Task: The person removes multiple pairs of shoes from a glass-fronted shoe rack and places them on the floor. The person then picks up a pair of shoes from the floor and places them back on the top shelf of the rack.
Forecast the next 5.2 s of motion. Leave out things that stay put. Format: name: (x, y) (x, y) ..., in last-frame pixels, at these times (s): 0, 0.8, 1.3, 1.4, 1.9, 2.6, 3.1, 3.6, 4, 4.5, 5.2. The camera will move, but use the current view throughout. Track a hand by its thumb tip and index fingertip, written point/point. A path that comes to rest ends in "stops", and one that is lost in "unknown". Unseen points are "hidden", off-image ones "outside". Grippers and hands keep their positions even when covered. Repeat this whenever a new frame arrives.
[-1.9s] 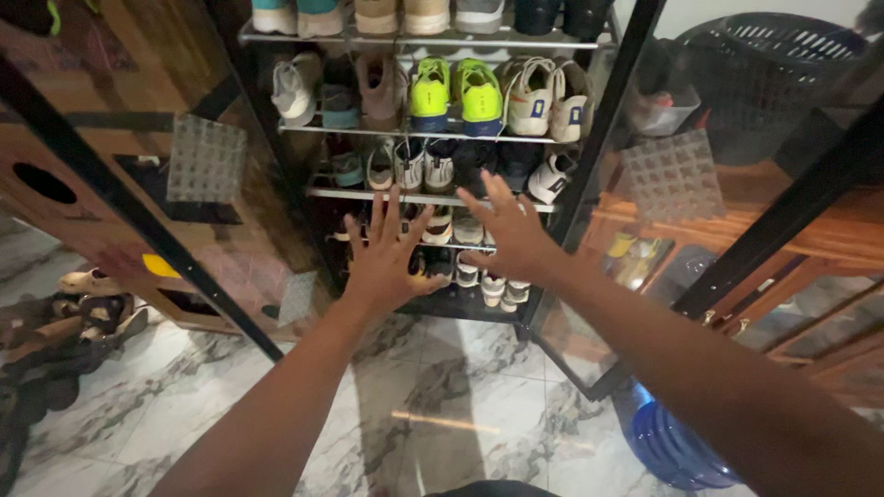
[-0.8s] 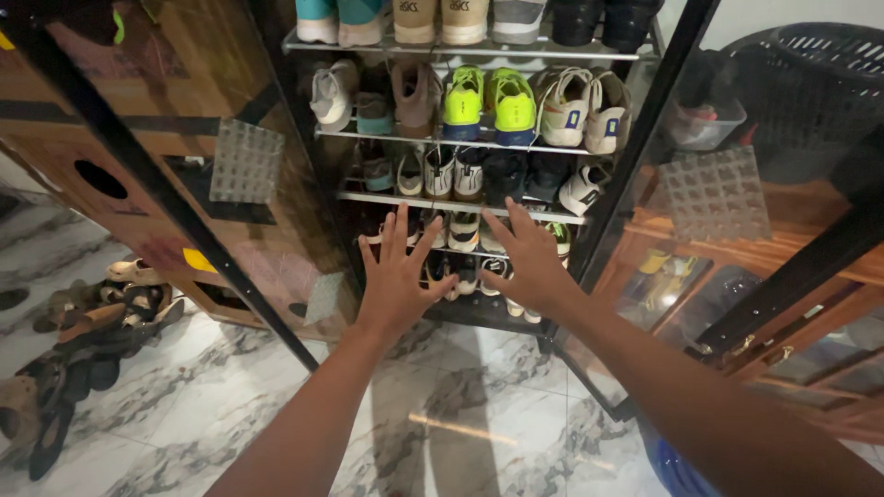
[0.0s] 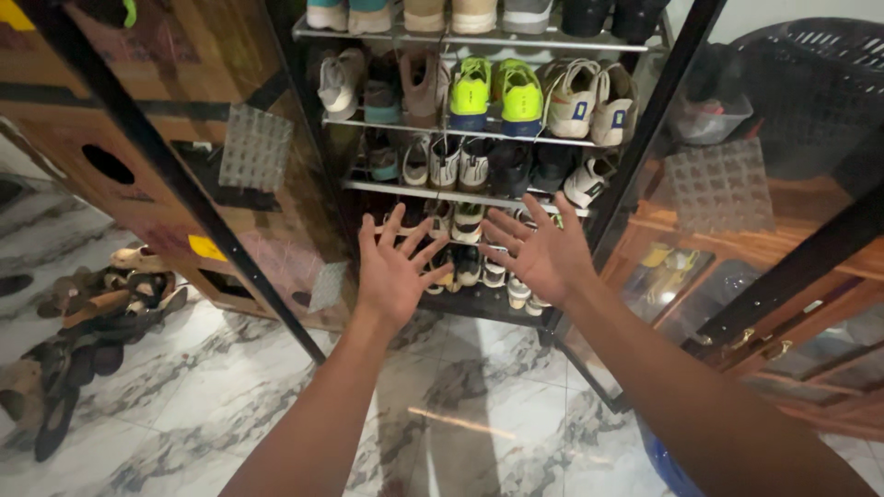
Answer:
beige Puma sneaker: hidden hidden hidden hidden outside outside outside outside (318, 85) (330, 252) (362, 355)
beige Puma sneaker: hidden hidden hidden hidden outside outside outside outside (386, 87) (372, 251) (389, 355)
left hand: (368, 218)/(402, 205) (355, 200)/(396, 186) (326, 132)/(372, 123) (322, 111)/(369, 104) outside outside outside outside (374, 152)/(331, 101) (365, 299)/(343, 266) (381, 381)/(373, 366)
right hand: (562, 195)/(526, 195) (556, 182)/(515, 181) (508, 128)/(477, 129) (499, 107)/(471, 109) outside outside outside outside (393, 151)/(409, 92) (379, 283)/(385, 252) (389, 371)/(391, 350)

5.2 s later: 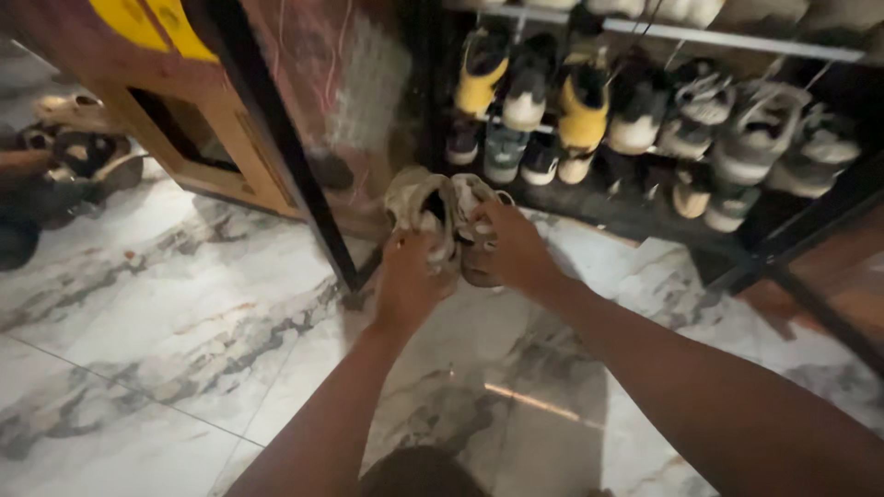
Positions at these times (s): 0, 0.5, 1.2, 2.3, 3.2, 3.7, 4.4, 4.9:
beige Puma sneaker: (421, 214) (389, 319) (375, 350) hidden hidden hidden hidden hidden
beige Puma sneaker: (478, 221) (437, 321) (420, 341) hidden hidden hidden hidden hidden
light grey lace-up sneaker: (757, 131) (757, 131) (757, 131) (757, 131) (757, 131) (729, 208) (702, 405) (702, 447)
black sneaker with white laces: (818, 152) (818, 152) (818, 152) (818, 152) (832, 195) (804, 241) (752, 417) (765, 485)
left hand: (448, 277)/(435, 246) (401, 373)/(397, 343) (400, 397)/(393, 389) (704, 139)/(708, 99) (739, 231)/(769, 193) (748, 275)/(770, 226) (702, 433)/(729, 386) (682, 370)/(685, 326)
right hand: (466, 259)/(474, 219) (443, 348)/(447, 317) (428, 347)/(424, 322) (735, 137)/(767, 99) (755, 234)/(768, 202) (729, 275)/(752, 242) (684, 443)/(700, 414) outside/(705, 487)

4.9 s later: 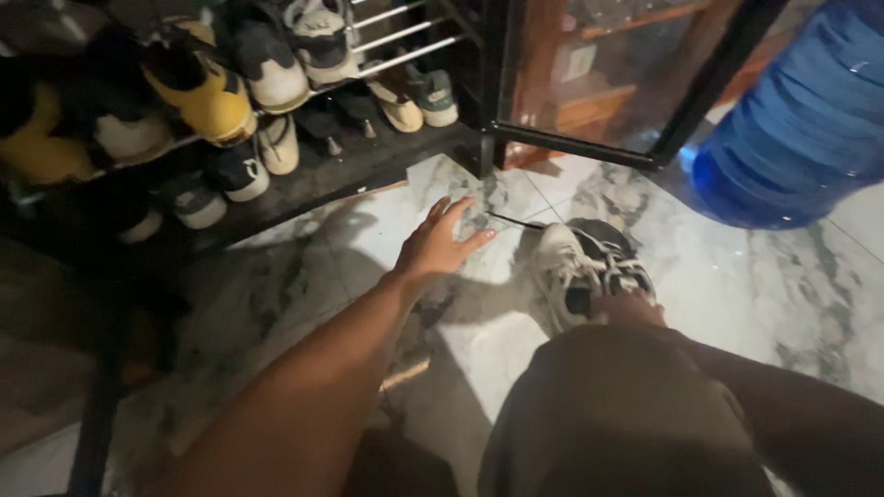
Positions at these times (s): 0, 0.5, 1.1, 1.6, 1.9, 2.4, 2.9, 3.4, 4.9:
light grey lace-up sneaker: (566, 276) (558, 265) (558, 265) (558, 265) (558, 265) (558, 265) (558, 265) (615, 258) hidden
black sneaker with white laces: (617, 265) (606, 251) (606, 251) (606, 251) (606, 251) (606, 251) (606, 251) (606, 251) hidden
dark grey sneaker with white sole: (265, 55) (265, 55) (265, 55) (241, 5) (301, 57) (435, 236) (450, 285) (507, 272) hidden
black Nike sneaker with white laces: (320, 37) (320, 37) (320, 37) outside (368, 37) (487, 223) (504, 273) (571, 275) hidden
dark grey sneaker with white sole: (122, 108) (122, 108) (122, 108) (122, 108) (122, 108) (122, 108) hidden hidden (105, 51)
yellow and black sneaker: (200, 86) (200, 86) (200, 86) (200, 86) (200, 86) (200, 86) (200, 86) (200, 86) (169, 46)
left hand: (488, 235)/(468, 197) (465, 202)/(446, 160) (299, 67)/outside (292, 61)/(279, 9) (359, 130)/(361, 90) (472, 280)/(478, 258) (480, 323)/(486, 306) (535, 326)/(546, 320) (158, 112)/(114, 46)
right hand: (592, 327)/(592, 302) (518, 241)/(521, 222) (353, 68)/(344, 10) (319, 37)/outside (388, 108)/(390, 79) (489, 259)/(492, 233) (518, 306)/(521, 295) (593, 307)/(594, 305) (218, 116)/(165, 45)

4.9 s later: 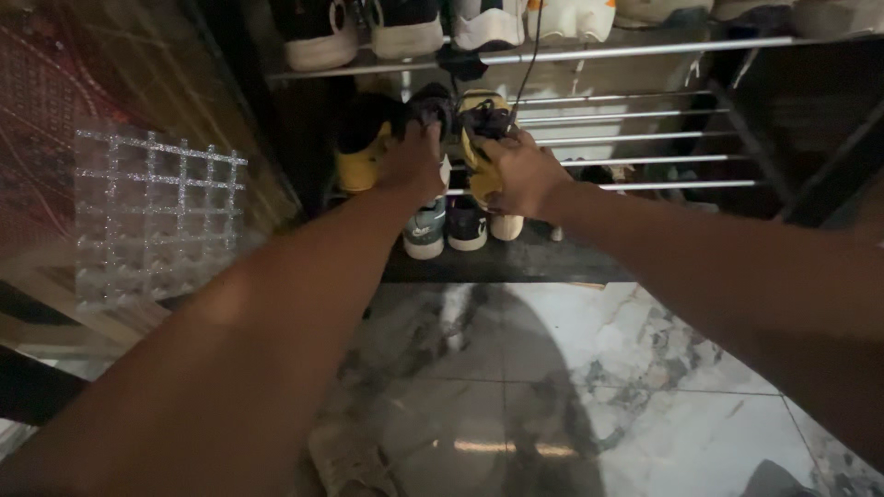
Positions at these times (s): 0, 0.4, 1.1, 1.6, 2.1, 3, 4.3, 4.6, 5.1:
dark grey sneaker with white sole: (431, 131) (435, 153) (517, 278) (544, 430) (528, 462) (524, 452) stops
yellow and black sneaker: (485, 145) (494, 166) (576, 259) (620, 437) (597, 437) (599, 446) stops
yellow and black sneaker: (362, 145) (362, 145) (362, 145) (362, 145) (362, 145) (355, 165) (387, 234) (429, 330) (436, 421)
left hand: (440, 186)/(435, 127) (454, 212)/(451, 170) (529, 345)/(524, 301) (534, 482)/(544, 439) outside/(528, 493) (375, 176)/(370, 130) (406, 332)/(421, 306) (434, 409)/(449, 398) (450, 416)/(458, 395)
right hand: (491, 210)/(480, 141) (500, 207)/(488, 159) (598, 332)/(580, 279) outside/(611, 447) outside/(593, 479) (598, 366)/(581, 327) (492, 245)/(487, 213) (495, 262)/(488, 225) (533, 265)/(523, 227)

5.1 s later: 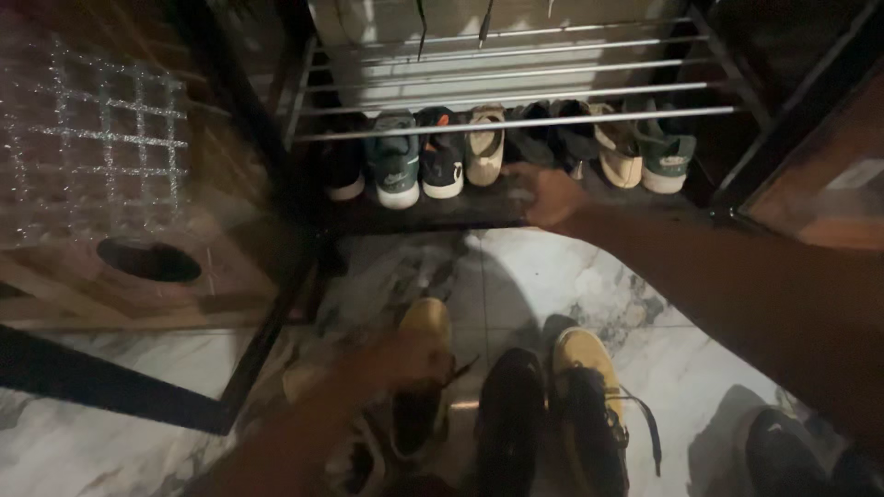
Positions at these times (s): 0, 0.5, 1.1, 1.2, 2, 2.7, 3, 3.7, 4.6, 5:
green Nike sneaker and black sneaker: (370, 159) (371, 159) (376, 183) (381, 205) hidden hidden hidden hidden hidden hidden
black sneaker and beige flat: (463, 149) (463, 149) (463, 149) (463, 149) (468, 155) (474, 169) (496, 196) (542, 274) (565, 247) (556, 277)
pair of black high heels: (550, 135) (550, 135) (550, 135) (550, 135) (550, 135) (550, 135) (550, 135) (550, 135) (572, 101) (574, 132)
left hand: (437, 366)/(445, 345) (403, 201)/(380, 144) (406, 212)/(388, 181) (409, 249)/(398, 219) (415, 370)/(414, 341) (436, 337)/(421, 325) (516, 178)/(514, 156) (583, 182)/(584, 139) (605, 148)/(610, 117) (595, 171)/(593, 162)
right hand: (518, 209)/(507, 170) (516, 199)/(506, 166) (506, 205)/(501, 159) (503, 200)/(498, 155) (475, 204)/(471, 158) (473, 204)/(468, 168) (503, 238)/(491, 198) (592, 326)/(577, 307) (599, 275)/(571, 236) (609, 308)/(592, 288)

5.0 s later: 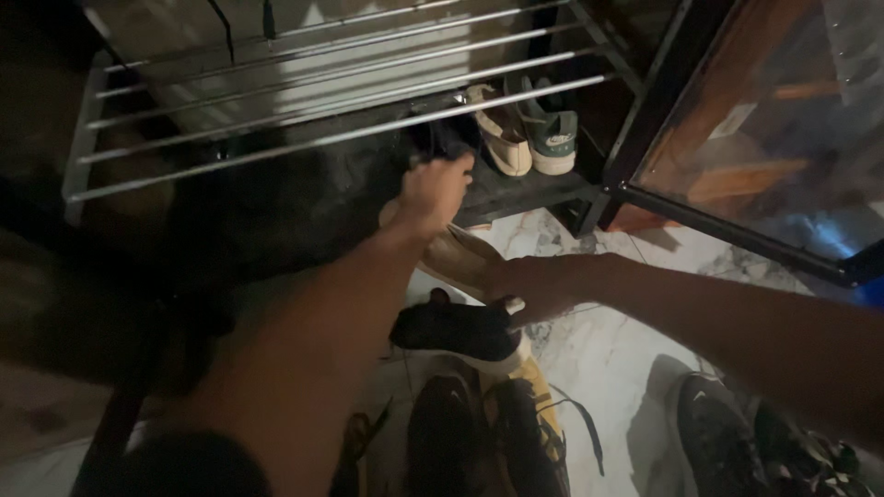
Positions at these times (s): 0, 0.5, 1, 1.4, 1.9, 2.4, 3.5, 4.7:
black sneaker and beige flat: (456, 301) (471, 340) stops
pair of black high heels: (439, 141) (431, 152) (428, 138) (418, 150) (417, 227) (455, 297) (593, 333) (593, 333)
beige flat and green Nike sneaker: (528, 131) (530, 125) (526, 121) (527, 137) (537, 221) (584, 326) outside hidden
left hand: (471, 179)/(467, 170) (466, 208)/(464, 185) (465, 184)/(468, 150) (456, 190)/(455, 159) (462, 296)/(465, 260) (511, 404)/(512, 367) (638, 328)/(606, 256) outside
right hand: (511, 331)/(490, 310) (533, 177)/(503, 135) (513, 173)/(503, 133) (511, 174)/(502, 153) (509, 244)/(514, 222) (550, 322)/(554, 289) (615, 241)/(607, 230) outside

